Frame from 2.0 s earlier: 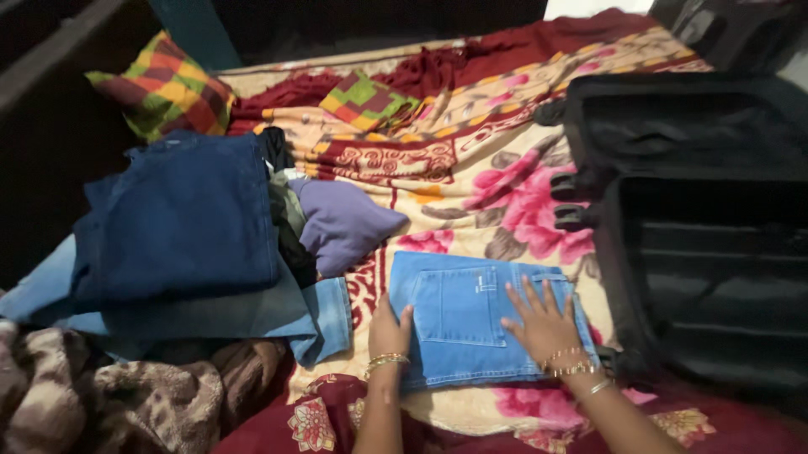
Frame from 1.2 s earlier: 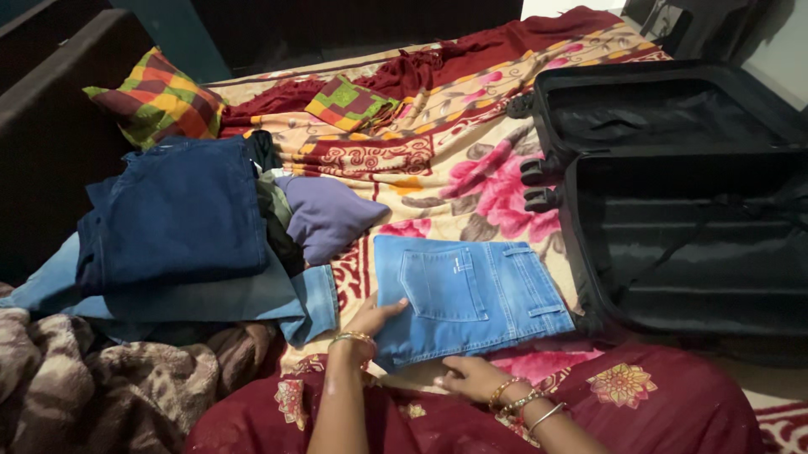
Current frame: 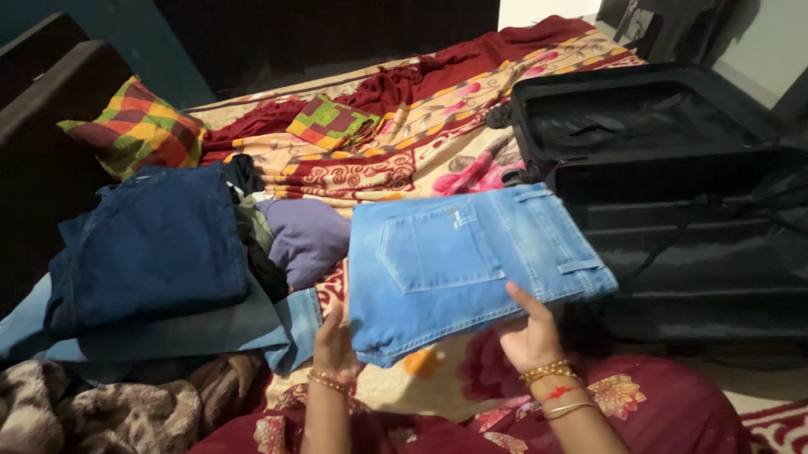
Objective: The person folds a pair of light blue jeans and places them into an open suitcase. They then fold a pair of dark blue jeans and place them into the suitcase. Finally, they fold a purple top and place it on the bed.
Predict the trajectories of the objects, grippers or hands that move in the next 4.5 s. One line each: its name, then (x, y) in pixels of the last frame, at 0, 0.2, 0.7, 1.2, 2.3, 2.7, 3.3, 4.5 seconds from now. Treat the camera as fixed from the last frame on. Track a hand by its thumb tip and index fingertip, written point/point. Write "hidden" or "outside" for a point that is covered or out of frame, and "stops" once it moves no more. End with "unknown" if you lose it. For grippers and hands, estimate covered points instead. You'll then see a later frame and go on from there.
light blue folded jeans: (470, 262) (521, 246) (671, 223) (640, 250) (628, 253) (629, 245) (624, 258) (637, 252)
left hand: (342, 300)/(370, 283) (370, 293)/(414, 270) (501, 216)/(590, 218) (608, 261)/(588, 245) (609, 321)/(615, 259) (618, 336)/(603, 279) (617, 344)/(604, 255) (361, 346)/(342, 304)
right hand: (511, 288)/(508, 272) (577, 258)/(565, 238) (766, 202)/(729, 198) (677, 249)/(666, 218) (652, 342)/(617, 244) (661, 341)/(616, 257) (653, 340)/(632, 245) (378, 362)/(348, 323)

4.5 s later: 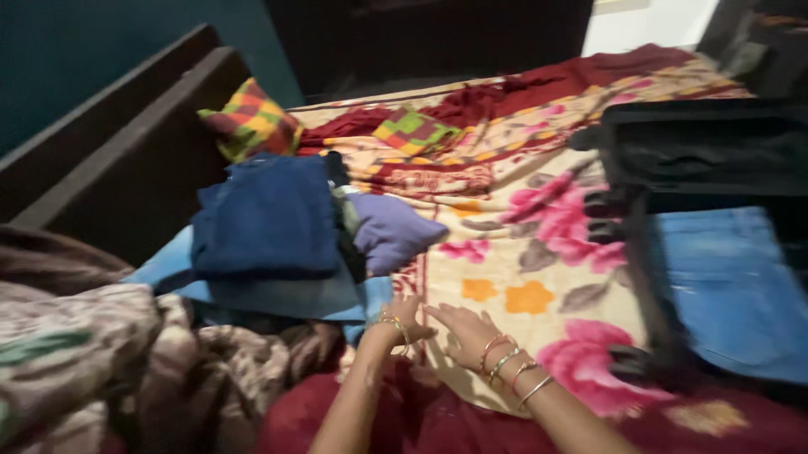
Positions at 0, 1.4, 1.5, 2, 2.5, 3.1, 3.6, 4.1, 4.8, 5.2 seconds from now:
dark blue jeans: (268, 221) (452, 265) (453, 265) (383, 253) (417, 269) (423, 275) (481, 249) (504, 304) (504, 300) (485, 303)
left hand: (432, 332)/(418, 293) (440, 313)/(435, 285) (440, 290)/(423, 272) (304, 252)/(328, 238) (432, 293)/(398, 249) (482, 330)/(461, 304) (470, 280)/(463, 258) (441, 322)/(430, 296) (468, 340)/(476, 320) (333, 266)/(321, 273)
right hand: (449, 347)/(427, 307) (496, 289)/(521, 296) (479, 268)/(496, 266) (391, 318)/(385, 302) (446, 278)/(458, 261) (473, 270)/(468, 279) (539, 205)/(530, 187) (557, 342)/(580, 341) (502, 341)/(505, 310) (500, 344)/(503, 311)

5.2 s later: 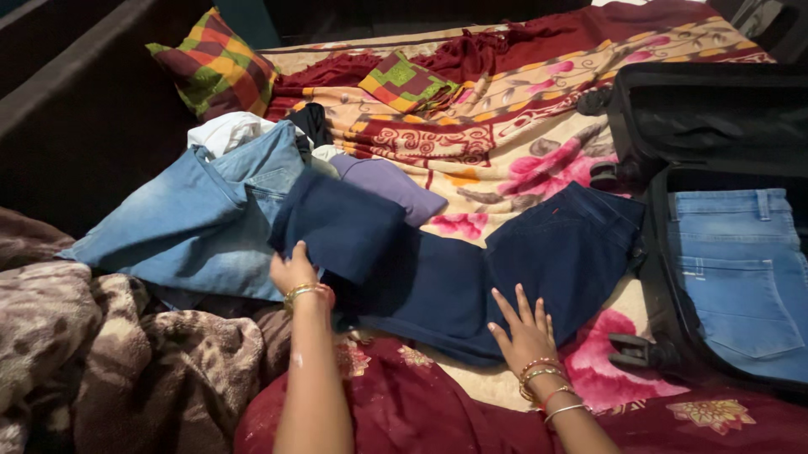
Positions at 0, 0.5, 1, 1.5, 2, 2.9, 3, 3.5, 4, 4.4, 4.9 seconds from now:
dark blue jeans: (473, 277) (485, 279) stops
left hand: (310, 238)/(296, 244) (400, 257)/(412, 236) (461, 348)/(481, 296) (500, 348)/(485, 305) (481, 344)/(484, 307) (492, 344)/(488, 302) (496, 342)/(490, 304) (491, 328)/(490, 304) (495, 323)/(488, 301) (491, 321)/(488, 304) (490, 320)/(487, 311)
right hand: (491, 326)/(496, 291) (500, 330)/(503, 291) (514, 329)/(512, 300) (508, 333)/(510, 305) stops

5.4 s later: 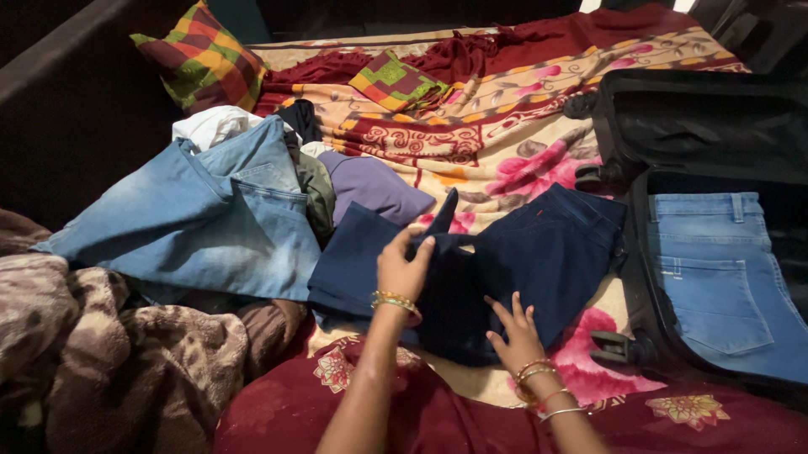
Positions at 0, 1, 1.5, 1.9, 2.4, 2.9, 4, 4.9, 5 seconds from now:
dark blue jeans: (473, 275) (478, 278) (474, 275) (477, 279) (453, 274) (548, 236) (573, 282) (583, 273) (580, 273)
left hand: (433, 240)/(423, 231) (437, 255)/(449, 237) (451, 356)/(460, 276) (396, 253)/(397, 224) (297, 206)/(292, 206) (236, 237)/(242, 232) (438, 285)/(424, 253) (330, 239)/(316, 216) (323, 235)/(311, 215)
right hand: (488, 335)/(490, 298) (492, 283)/(475, 282) (486, 286)/(479, 280) (560, 286)/(592, 286) (554, 220)/(540, 228) unknown

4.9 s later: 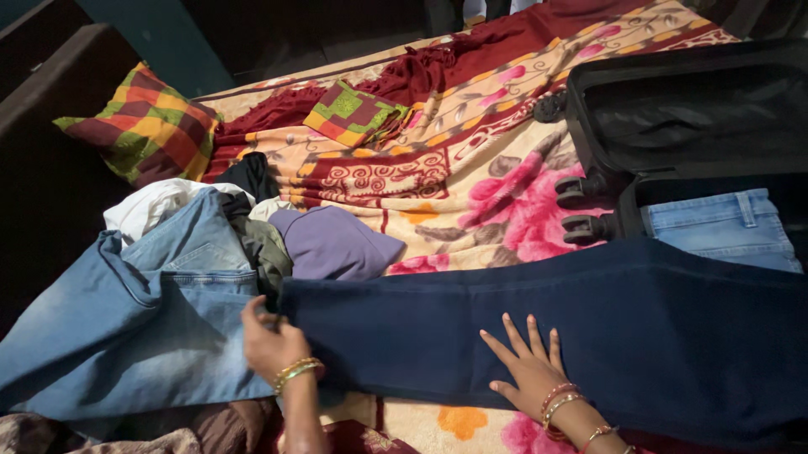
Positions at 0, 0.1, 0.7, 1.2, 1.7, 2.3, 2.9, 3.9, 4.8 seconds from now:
dark blue jeans: (574, 328) (570, 329) (566, 328) (530, 324) (537, 319) (549, 321) (581, 330) stops
left hand: (285, 321)/(263, 299) (276, 319)/(257, 300) (392, 298)/(388, 272) (381, 283)/(379, 280) (441, 296)/(430, 268) (395, 312)/(376, 283) (400, 366)/(363, 350) (369, 381)/(335, 370) (365, 348)/(362, 352)
right hand: (493, 387)/(483, 331) (491, 385)/(482, 328) (501, 334)/(494, 284) (524, 276)/(531, 269) (475, 318)/(476, 273) (480, 334)/(476, 293) (496, 379)/(498, 334) (486, 434)/(484, 373) (460, 446)/(451, 385)

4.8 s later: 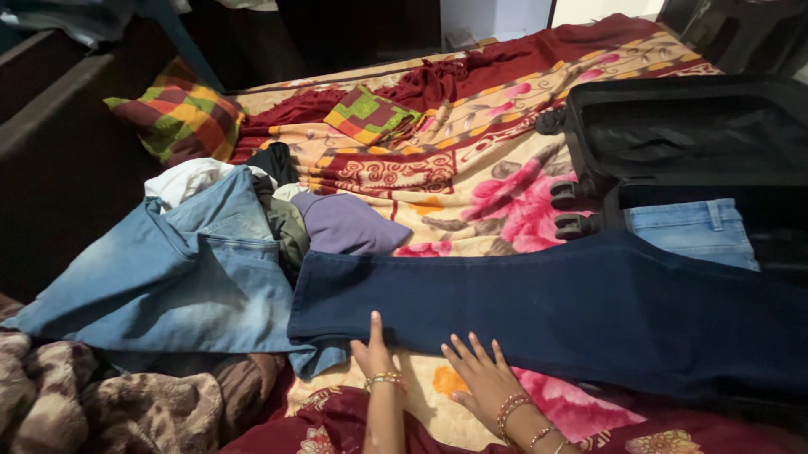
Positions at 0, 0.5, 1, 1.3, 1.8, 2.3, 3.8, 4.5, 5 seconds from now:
dark blue jeans: (568, 309) (571, 308) (644, 313) (653, 318) (657, 318) (657, 314) (585, 315) stops
left hand: (373, 314)/(368, 321) (351, 298)/(361, 305) (557, 321)/(578, 291) (564, 301)/(567, 277) (614, 336)/(609, 299) (494, 316)/(469, 307) (485, 341)/(478, 303) (448, 355)/(470, 331) (443, 362)/(461, 345)
right hand: (452, 398)/(448, 347) (460, 388)/(464, 336) (469, 385)/(480, 344) (468, 383)/(484, 351) (469, 383)/(484, 362) (485, 382)/(494, 361) (487, 377)/(488, 332) (521, 354)/(496, 321) (529, 371)/(502, 333)

